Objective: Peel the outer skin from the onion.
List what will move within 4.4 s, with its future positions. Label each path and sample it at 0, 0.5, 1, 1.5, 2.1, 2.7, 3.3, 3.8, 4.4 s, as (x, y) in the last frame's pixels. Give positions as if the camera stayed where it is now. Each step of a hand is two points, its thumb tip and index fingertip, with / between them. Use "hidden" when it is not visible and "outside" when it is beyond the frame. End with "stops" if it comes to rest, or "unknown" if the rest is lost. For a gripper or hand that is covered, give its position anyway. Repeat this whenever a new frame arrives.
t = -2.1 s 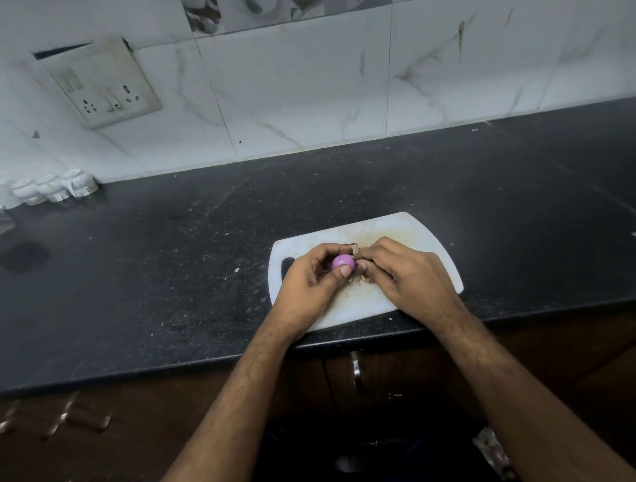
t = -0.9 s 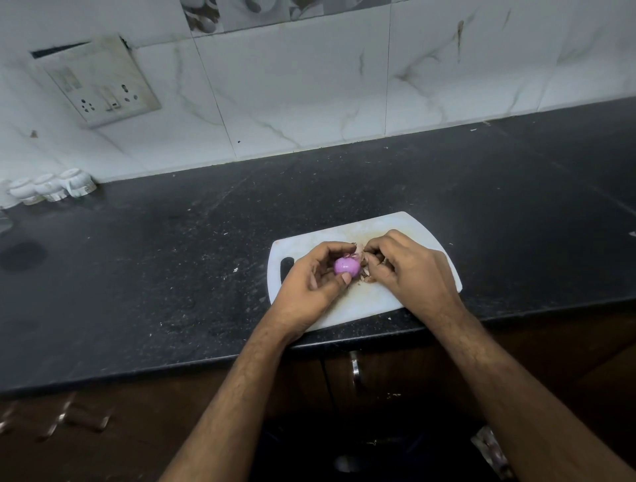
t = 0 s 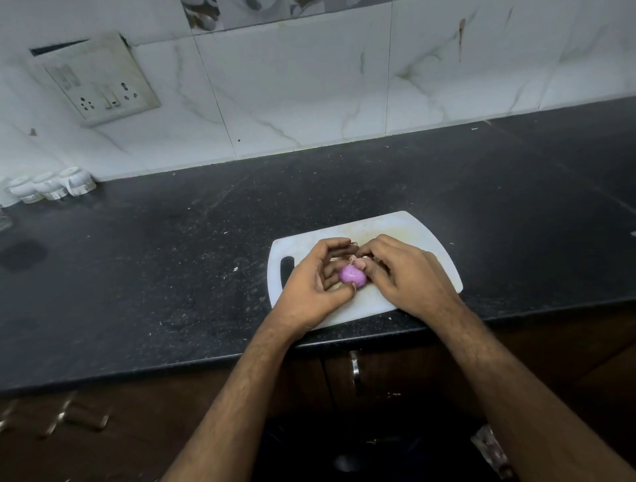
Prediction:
small purple onion: (353, 275) (354, 275) (343, 259) (344, 257) (344, 261) (347, 265) (349, 268) (344, 263) (348, 268)
left hand: (352, 287)/(350, 247) (368, 288)/(352, 254) (331, 248)/(340, 239) (344, 258)/(349, 245) (353, 264)/(349, 255) (357, 268)/(351, 259) (354, 266)/(356, 258) (343, 265)/(339, 247) (347, 271)/(354, 259)
right hand: (359, 258)/(360, 256) (364, 258)/(364, 260) (363, 254)/(360, 241) (361, 262)/(359, 248) (365, 263)/(361, 255) (363, 265)/(364, 261) (367, 259)/(370, 255) (371, 257)/(358, 240) (363, 257)/(361, 255)

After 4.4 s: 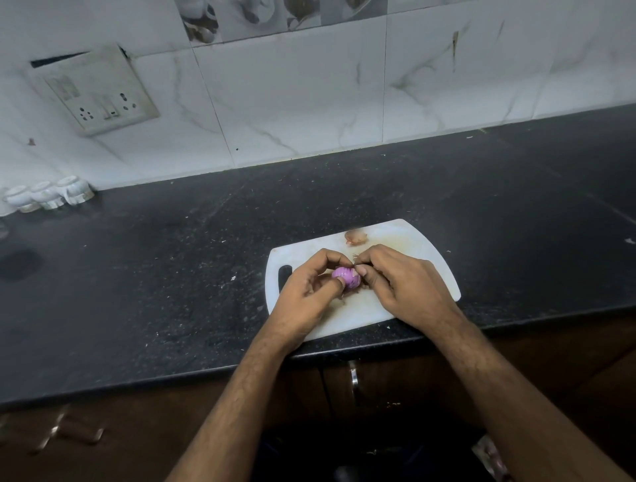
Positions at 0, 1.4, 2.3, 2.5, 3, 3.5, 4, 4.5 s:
left hand: (345, 280)/(352, 268) (342, 267)/(341, 259) (347, 274)/(344, 264) (341, 268)/(342, 262) (335, 263)/(343, 265) (342, 270)/(350, 265) (340, 269)/(342, 264) (343, 274)/(345, 266)

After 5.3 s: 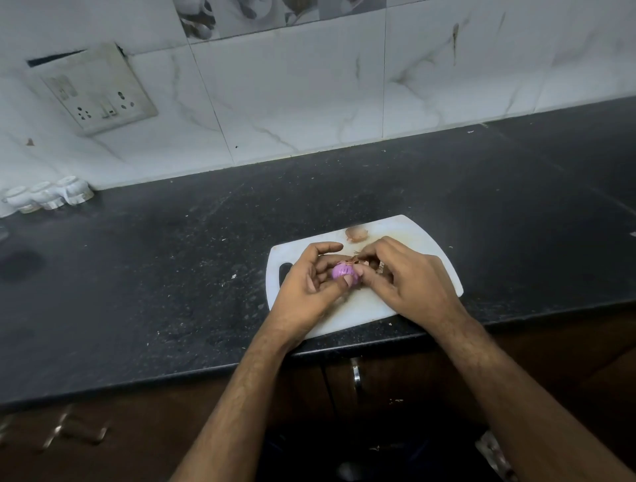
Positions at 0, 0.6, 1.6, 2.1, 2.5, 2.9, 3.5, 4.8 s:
left hand: (350, 278)/(341, 249) (350, 285)/(340, 254) (352, 294)/(342, 258) (357, 294)/(339, 259) (361, 299)/(347, 268) (360, 298)/(346, 269) (336, 266)/(341, 253) (350, 276)/(346, 259)
right hand: (358, 266)/(363, 255) (349, 288)/(350, 249) (367, 255)/(369, 253) (354, 276)/(342, 259) (357, 276)/(353, 269) (360, 270)/(358, 267) (362, 261)/(358, 243) (361, 268)/(359, 262)

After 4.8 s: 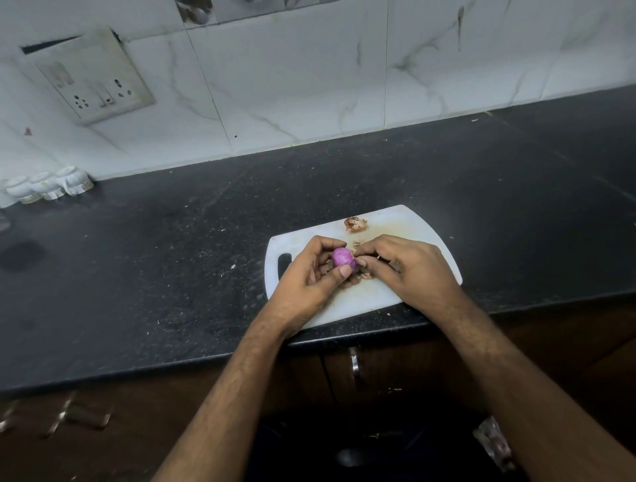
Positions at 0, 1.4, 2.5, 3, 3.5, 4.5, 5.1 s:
right hand: (360, 258)/(358, 252) (362, 251)/(367, 246) (362, 257)/(354, 250) (360, 256)/(359, 253) (377, 253)/(360, 239) (362, 260)/(359, 255) (362, 261)/(365, 260)

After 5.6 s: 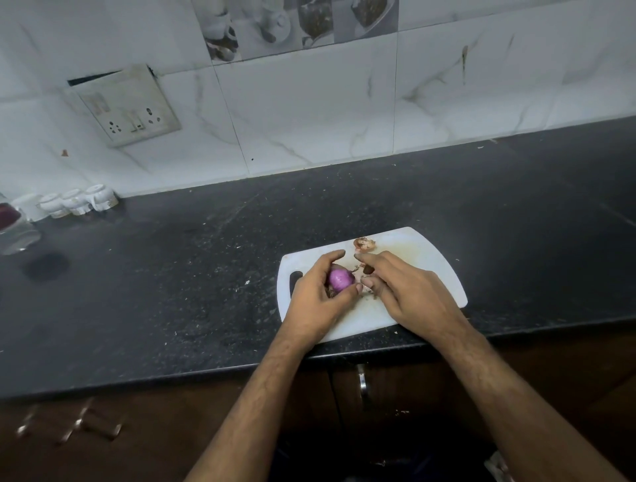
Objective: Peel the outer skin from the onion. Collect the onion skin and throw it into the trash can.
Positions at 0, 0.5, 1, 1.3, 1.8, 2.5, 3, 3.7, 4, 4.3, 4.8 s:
small purple onion: (341, 279) (350, 278) (348, 276) (352, 279) (343, 272) (334, 269) (334, 267) (311, 249) (316, 253) (316, 255) (322, 256)
onion skin pieces: (366, 282) (366, 282) (366, 282) (366, 282) (366, 282) (366, 282) (352, 285) (365, 285) stops
left hand: (361, 285)/(348, 254) (364, 287)/(360, 267) (362, 283)/(358, 263) (364, 284)/(361, 270) (356, 274)/(353, 268) (323, 256)/(345, 250) (343, 267)/(341, 256) (320, 256)/(304, 230) (322, 261)/(315, 243) (327, 266)/(314, 243) (335, 266)/(320, 243)
right hand: (369, 279)/(358, 254) (368, 282)/(360, 271) (366, 282)/(365, 280) (368, 286)/(374, 287) (364, 274)/(365, 283) (372, 268)/(367, 251) (354, 278)/(360, 281) (381, 251)/(373, 241) (385, 241)/(373, 237) (351, 246)/(346, 238) (356, 250)/(348, 247)

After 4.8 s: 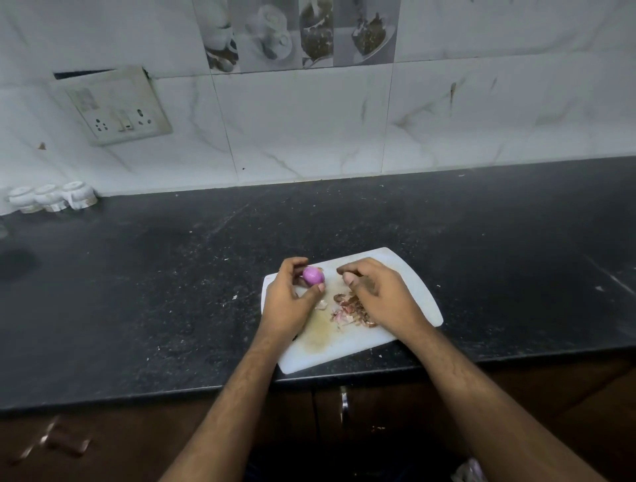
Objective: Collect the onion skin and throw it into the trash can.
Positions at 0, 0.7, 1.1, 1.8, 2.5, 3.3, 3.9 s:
small purple onion: (312, 275) (373, 263) (383, 266) stops
onion skin pieces: (351, 310) (351, 310) (351, 310) (362, 312) (346, 317) (369, 299) (387, 284)
white plastic cutting board: (350, 309) (350, 308) (355, 297) stops
left hand: (324, 286)/(310, 262) (323, 285)/(319, 252) (329, 271)/(330, 247) (322, 272)/(331, 258) (277, 272)/(318, 266) (299, 269)/(332, 271) (356, 305)/(345, 285)
right hand: (346, 273)/(338, 269) (372, 260)/(366, 251) (388, 263)/(378, 250) (388, 283)/(379, 280) (351, 286)/(344, 281) (360, 317)/(350, 311) (387, 260)/(384, 259)

